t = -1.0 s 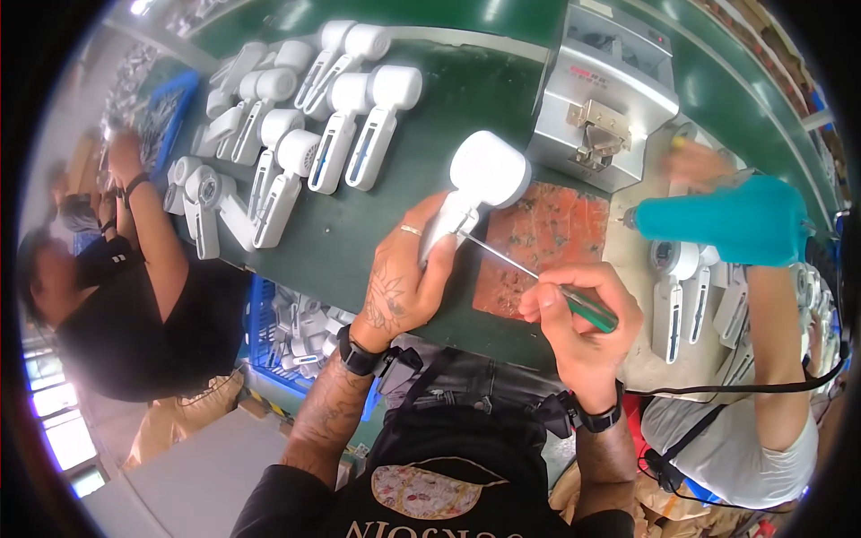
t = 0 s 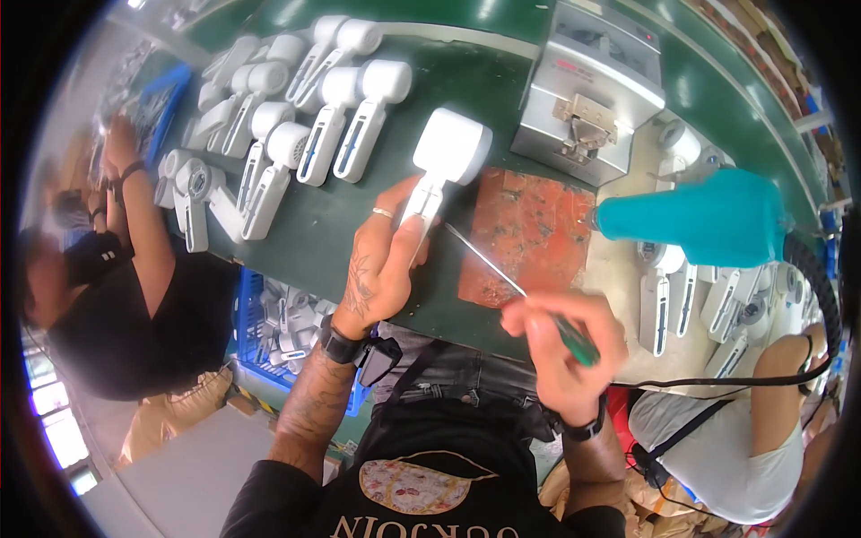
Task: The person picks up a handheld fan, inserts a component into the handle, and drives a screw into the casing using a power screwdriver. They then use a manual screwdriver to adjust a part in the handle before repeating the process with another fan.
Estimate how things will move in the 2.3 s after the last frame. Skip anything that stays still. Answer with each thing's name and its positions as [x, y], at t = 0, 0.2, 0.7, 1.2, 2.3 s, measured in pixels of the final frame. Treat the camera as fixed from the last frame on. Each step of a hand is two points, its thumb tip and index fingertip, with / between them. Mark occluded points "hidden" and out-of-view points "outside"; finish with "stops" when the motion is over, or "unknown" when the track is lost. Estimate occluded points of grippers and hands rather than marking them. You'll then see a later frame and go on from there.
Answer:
white handheld fan: [436, 176] [419, 175] [448, 201] [577, 252] [574, 250]
green-handled manual screwdriver: [527, 297] [589, 351] hidden hidden hidden
teal power screwdriver: [696, 218] [696, 218] [696, 218] [747, 328] [714, 257]
left hand: [415, 222]/[420, 186] [406, 218]/[408, 178] [428, 239]/[425, 202] [538, 267]/[575, 225] [560, 262]/[577, 224]
right hand: [528, 320]/[530, 300] [595, 397]/[598, 364] [650, 310]/[696, 275] [719, 312]/[723, 259] [671, 246]/[647, 232]

